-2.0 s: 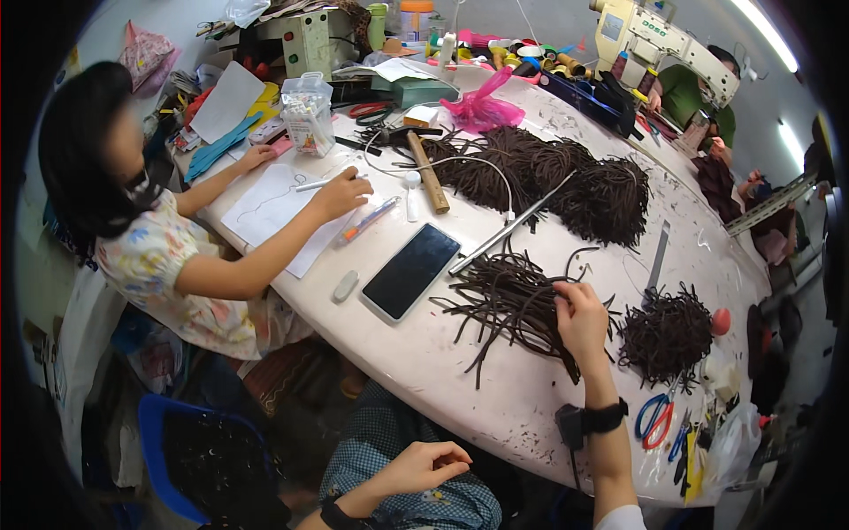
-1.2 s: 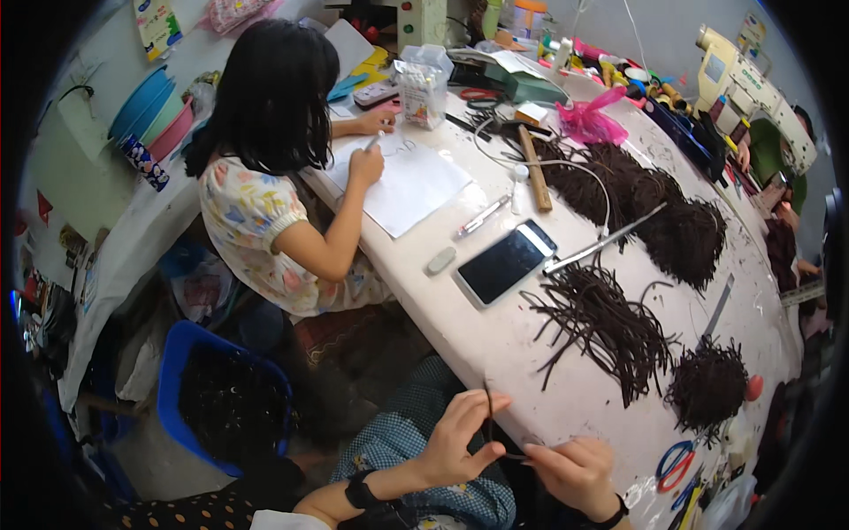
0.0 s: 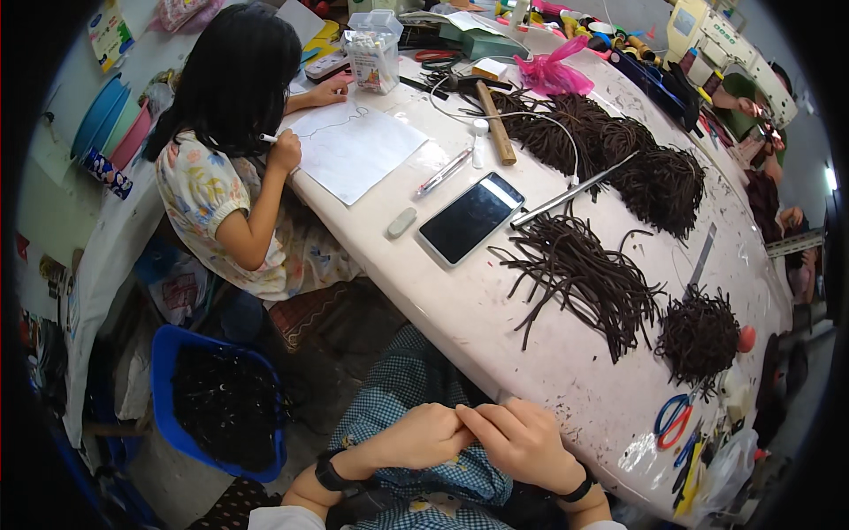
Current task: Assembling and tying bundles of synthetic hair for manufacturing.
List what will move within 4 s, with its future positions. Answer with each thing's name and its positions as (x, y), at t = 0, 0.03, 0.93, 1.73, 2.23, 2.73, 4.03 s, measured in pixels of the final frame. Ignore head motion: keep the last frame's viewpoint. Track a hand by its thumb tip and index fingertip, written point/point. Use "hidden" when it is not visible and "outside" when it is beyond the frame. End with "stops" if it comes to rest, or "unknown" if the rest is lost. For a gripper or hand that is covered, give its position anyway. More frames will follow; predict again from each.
dark brown cord: hidden hidden (491, 398) (483, 395) (489, 395) (475, 376) (485, 412)
left hand: (473, 432)/(461, 440) (471, 432)/(460, 437) (474, 408)/(476, 393) (479, 403)/(485, 394) (486, 403)/(489, 395) (469, 374)/(474, 374) (476, 415)/(483, 408)
right hand: (487, 436)/(475, 412) (486, 434)/(471, 409) (508, 403)/(514, 396) (499, 406)/(498, 399) (495, 404)/(492, 401) (490, 411)/(497, 405) (490, 418)/(491, 411)

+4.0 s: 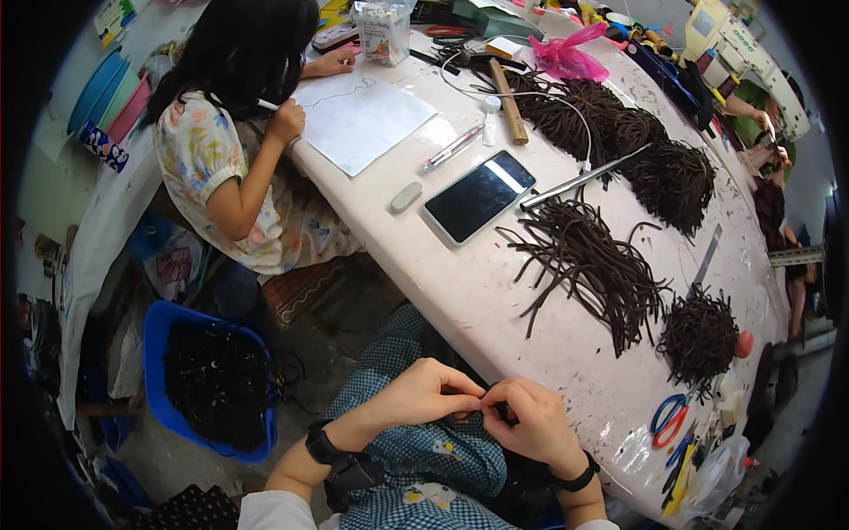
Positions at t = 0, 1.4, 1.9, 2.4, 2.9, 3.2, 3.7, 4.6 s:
dark brown cord: (486, 401) (494, 402) (493, 393) (492, 386) stops
right hand: (491, 408)/(492, 401) (490, 412)/(493, 408) (472, 420)/(479, 407) (472, 413)/(482, 406) (487, 403)/(498, 404) (490, 400)/(500, 402) stops

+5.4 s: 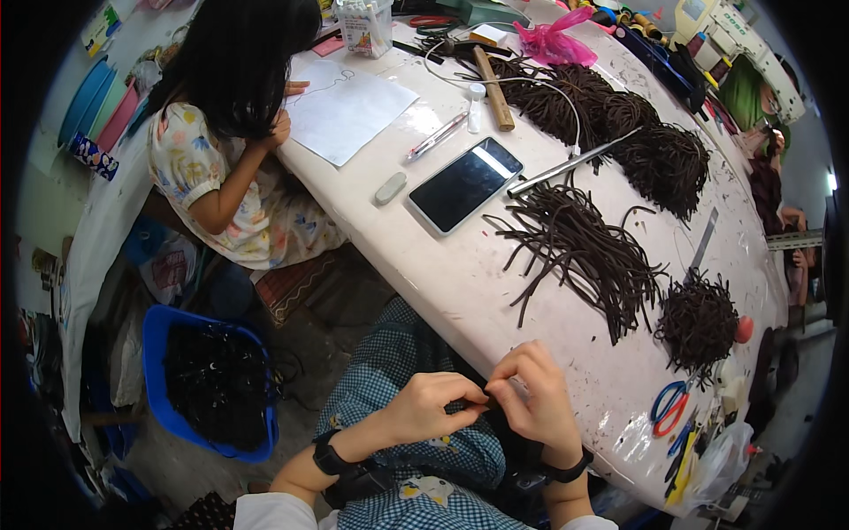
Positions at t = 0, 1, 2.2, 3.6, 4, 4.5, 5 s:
dark brown cord: (486, 399) (489, 380) (497, 392) (482, 384) (483, 391) (482, 390) (487, 383)
left hand: (479, 405)/(481, 395) (485, 376)/(487, 377) (489, 376)/(482, 382) (480, 387)/(487, 381) (479, 391)/(488, 384) (473, 379)/(478, 379) (489, 403)/(498, 382)
right hand: (489, 389)/(496, 379) (491, 398)/(493, 382) (490, 409)/(488, 403) (483, 402)/(489, 384) (486, 398)/(493, 390) (498, 396)/(490, 386) (502, 393)/(495, 390)

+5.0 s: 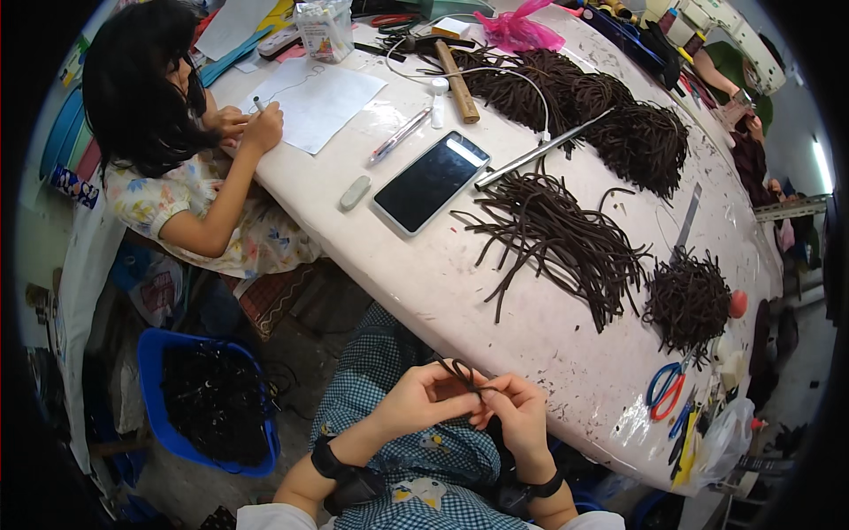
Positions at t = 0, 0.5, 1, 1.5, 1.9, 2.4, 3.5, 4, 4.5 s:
dark brown cord: (468, 382) (463, 379) (476, 393) (485, 427) (494, 377) (494, 383) (504, 390) (481, 361) (483, 361)
red and blue handled scissors: (667, 386) (667, 386) (667, 386) (667, 386) (673, 382) (593, 439) (531, 427) (514, 439) (521, 433)
left hand: (471, 402)/(479, 380) (472, 391)/(474, 385) (470, 387)/(472, 367) (483, 423)/(483, 423) (491, 370)/(496, 377) (499, 384)/(502, 384) (509, 393)/(510, 389) (488, 354)/(489, 351) (488, 356)/(492, 355)
right hand: (485, 390)/(478, 388) (509, 391)/(489, 382) (495, 407)/(496, 402) (641, 383)/(650, 379) (662, 391)/(687, 390) (600, 440)/(587, 413) (522, 441)/(519, 403) (506, 452)/(502, 414) (504, 452)/(508, 418)

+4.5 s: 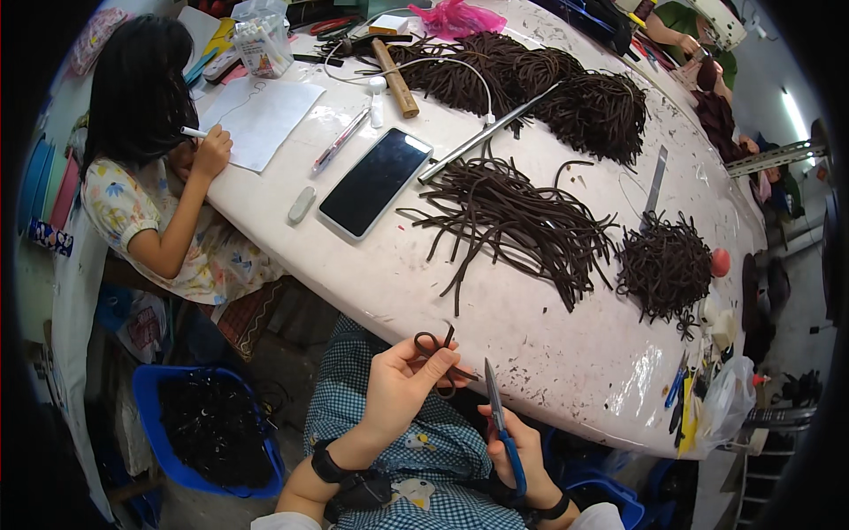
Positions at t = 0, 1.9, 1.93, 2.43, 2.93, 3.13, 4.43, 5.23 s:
red and blue handled scissors: (500, 424) (616, 365) stops
dark brown cord: hidden (501, 339) (496, 352) (451, 370) (445, 397) (444, 411) (449, 359) (442, 357)
left hand: (447, 352)/(452, 350) (453, 380)/(472, 371) (450, 371)/(473, 361) (439, 376)/(462, 366) (437, 411)/(450, 371) (447, 428)/(440, 359) (427, 383)/(427, 368) (433, 361)/(438, 352)
right hand: (483, 446)/(485, 410) (512, 354)/(514, 344) (502, 384)/(504, 371) (455, 424)/(457, 415) (456, 398)/(453, 385) (465, 408)/(465, 397) (473, 355)/(472, 350) (444, 367)/(446, 360)

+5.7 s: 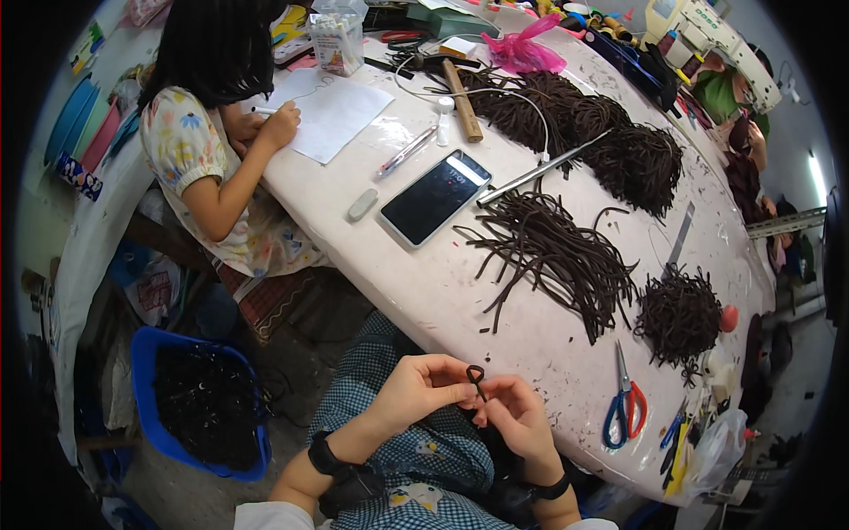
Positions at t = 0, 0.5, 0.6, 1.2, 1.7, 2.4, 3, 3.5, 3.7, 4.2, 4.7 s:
dark brown cord: (476, 380) (483, 375) (481, 375) (460, 358) (455, 357) (471, 367) (468, 371) (474, 378) (474, 384) (477, 400) (480, 409)
left hand: (472, 391)/(477, 376) (476, 384)/(480, 376) (475, 383)/(479, 376) (451, 357)/(458, 355) (453, 351)/(458, 353) (465, 366)/(464, 367) (465, 373)/(464, 364) (461, 385)/(463, 378) (460, 388)/(464, 382) (459, 400)/(466, 392) (465, 416)/(475, 408)
right hand: (488, 401)/(486, 392) (485, 389)/(484, 383) (484, 389)/(484, 383) (472, 422)/(475, 413) (476, 408)/(477, 400) (479, 411)/(474, 409) (474, 420)/(476, 411) (475, 405)/(471, 396) (477, 399)/(477, 389) (472, 397)/(474, 390) (485, 400)/(482, 390)

